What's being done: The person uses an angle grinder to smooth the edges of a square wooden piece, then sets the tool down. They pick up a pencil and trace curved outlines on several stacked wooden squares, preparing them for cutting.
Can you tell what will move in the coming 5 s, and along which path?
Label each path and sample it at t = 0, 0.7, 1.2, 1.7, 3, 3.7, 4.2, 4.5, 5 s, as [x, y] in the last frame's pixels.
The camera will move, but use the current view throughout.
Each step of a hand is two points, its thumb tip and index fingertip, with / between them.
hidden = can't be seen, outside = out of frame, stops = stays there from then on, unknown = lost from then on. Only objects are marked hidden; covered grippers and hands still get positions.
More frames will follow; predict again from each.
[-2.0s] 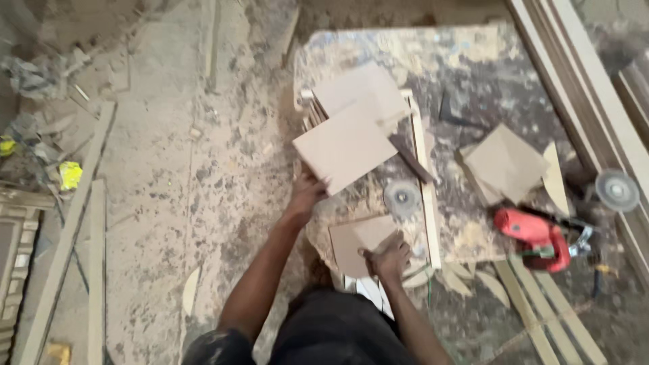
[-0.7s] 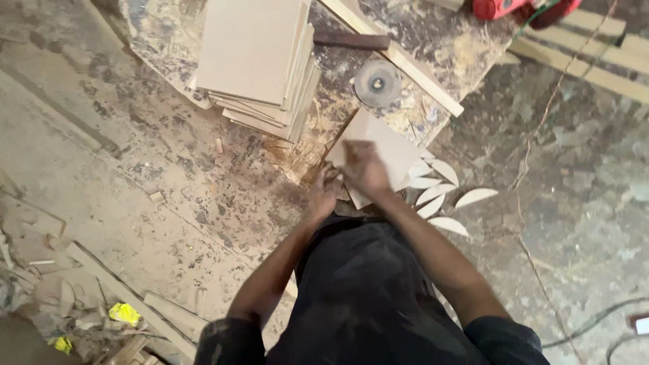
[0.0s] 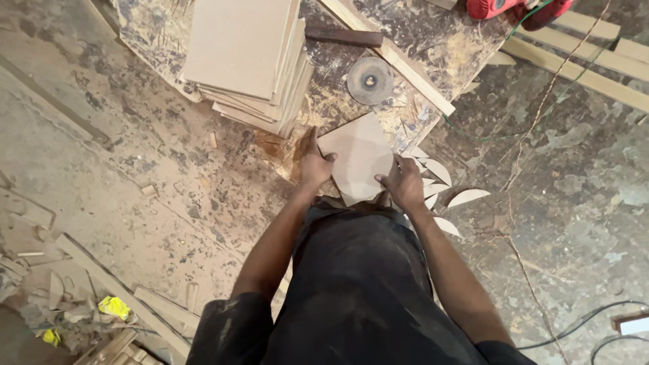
wooden template with rounded corner: [357, 157] [364, 148] [366, 151] [366, 151] [367, 148] [369, 150] [368, 150] [368, 150] [371, 155]
left hand: [344, 142]/[318, 113] [352, 154]/[325, 137] [359, 155]/[329, 142] [331, 150]/[327, 148] [326, 158]/[338, 134] [354, 131]/[346, 126] [354, 133]/[343, 129] [353, 132]/[342, 130] [347, 131]/[387, 105]
right hand: [368, 173]/[392, 143] [395, 142]/[389, 121] [394, 145]/[387, 123] [397, 143]/[390, 124] [395, 137]/[402, 124] [397, 136]/[404, 123] [399, 135]/[409, 123] stops

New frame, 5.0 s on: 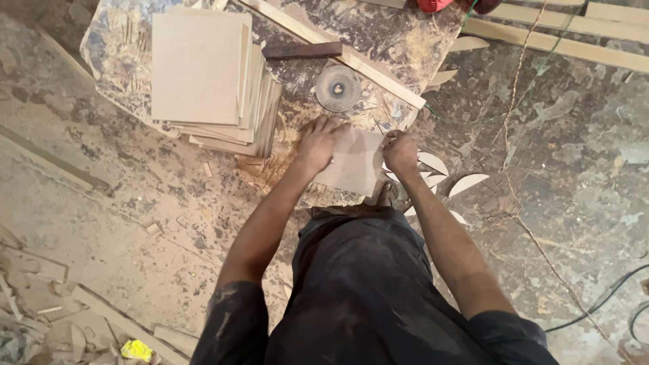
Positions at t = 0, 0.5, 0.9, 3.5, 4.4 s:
green pencil: [382, 132] [382, 132] [383, 130] [501, 321] [388, 202]
left hand: [321, 141]/[355, 109] [348, 142]/[360, 118] [339, 165]/[347, 113] [330, 172]/[379, 140] [332, 176]/[387, 140]
right hand: [377, 134]/[382, 124] [382, 133]/[379, 124] [382, 133]/[380, 124] [462, 258]/[463, 256] [378, 180]/[381, 171]

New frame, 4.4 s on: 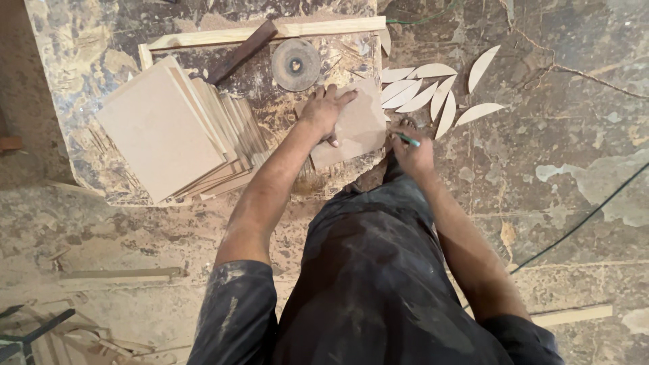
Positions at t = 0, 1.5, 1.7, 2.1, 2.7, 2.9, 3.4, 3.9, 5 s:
wooden template with rounded corner: [345, 124] [348, 122] [349, 122] [349, 122] [348, 125] [348, 126] [349, 125] [345, 122] [324, 128]
green pencil: [406, 139] [405, 120] [408, 127] [405, 130] [391, 158] [392, 157] [405, 144] [403, 118] hidden
left hand: [338, 150]/[368, 81] [341, 148]/[368, 81] [340, 149]/[367, 82] [341, 149]/[367, 82] [339, 149]/[368, 84] [340, 151]/[370, 83] [338, 151]/[373, 80] [339, 149]/[372, 77] [311, 147]/[283, 162]
right hand: [383, 125]/[381, 115] [386, 108]/[388, 102] [387, 115]/[388, 110] [386, 118]/[388, 111] [374, 148]/[374, 140] [376, 146]/[374, 137] [381, 130]/[381, 123] [381, 106]/[383, 100] [385, 104]/[388, 105]

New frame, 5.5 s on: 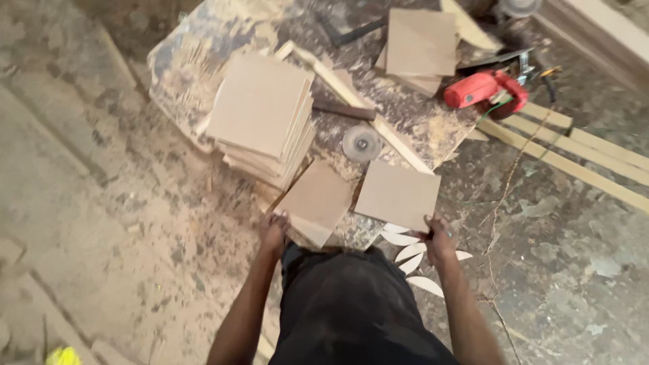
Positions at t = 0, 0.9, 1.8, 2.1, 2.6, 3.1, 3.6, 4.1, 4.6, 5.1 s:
wooden template with rounded corner: [316, 202] [330, 199] [360, 218] [371, 228] [463, 204] [367, 166] [276, 122] [282, 128] [282, 136] [283, 134]
square wooden board: [398, 195] [434, 132] stops
square wooden board: [259, 104] [259, 104] [252, 130] [288, 176] [301, 153] [268, 114] [264, 105] hidden hidden hidden
green pencil: hidden hidden hidden hidden hidden hidden hidden [304, 182] [316, 185] [328, 171]
left hand: [287, 207]/[284, 206] [298, 204]/[293, 201] [241, 163]/[226, 150] [284, 223]/[278, 205] [288, 200]/[279, 183] [246, 145]/[240, 136] [243, 123]/[233, 98] [233, 129]/[253, 91] [226, 136]/[243, 108] [229, 137]/[242, 108]
right hand: [429, 214]/[429, 216] [362, 185]/[382, 172] [375, 223]/[395, 227] [403, 234]/[401, 230] [482, 240]/[480, 227] [382, 213]/[385, 197] [288, 190]/[307, 169] [255, 176]/[307, 172] [269, 183]/[314, 177] [280, 184]/[324, 166]

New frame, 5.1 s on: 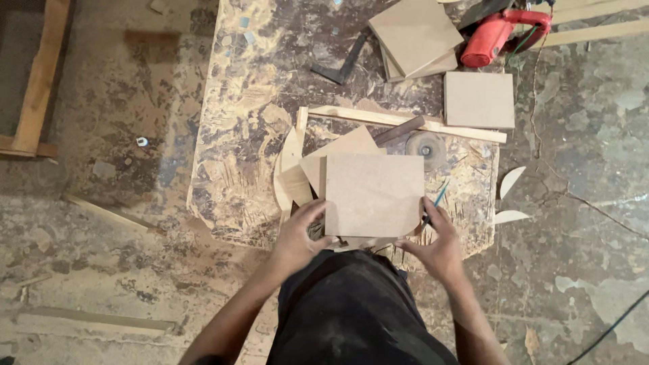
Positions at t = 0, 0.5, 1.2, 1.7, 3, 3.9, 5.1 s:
green pencil: [437, 200] [428, 149] [432, 150] [440, 165] [427, 148] stops
left hand: [332, 233]/[323, 199] [338, 167]/[331, 156] [338, 170]/[329, 162] [335, 200]/[327, 188] [326, 239]/[327, 212] [324, 239]/[327, 218] [331, 214]/[321, 199]
right hand: [401, 239]/[428, 198] [411, 167]/[414, 157] [417, 168]/[421, 157] [421, 177]/[426, 167] [409, 174]/[417, 156] stops

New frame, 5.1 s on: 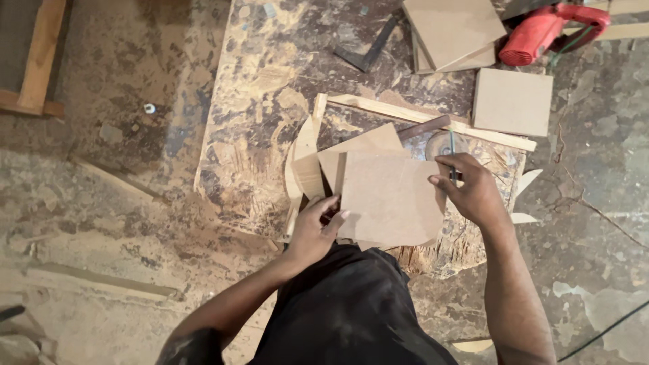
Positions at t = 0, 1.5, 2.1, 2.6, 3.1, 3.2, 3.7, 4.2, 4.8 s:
green pencil: [452, 153] [445, 151] [489, 263] [452, 246] [445, 265] [433, 271] [427, 276] [445, 265] [452, 251]
left hand: [345, 215]/[335, 197] [427, 191]/[409, 158] [419, 192]/[403, 158] [417, 192]/[401, 159] [420, 193]/[404, 160] stops
right hand: [431, 179]/[439, 159] [425, 181]/[433, 161] [474, 252]/[466, 243] [453, 237]/[441, 234] [439, 256]/[435, 252] [431, 261]/[428, 259] [418, 267]/[418, 262] [433, 260]/[434, 256] [448, 244]/[441, 244]

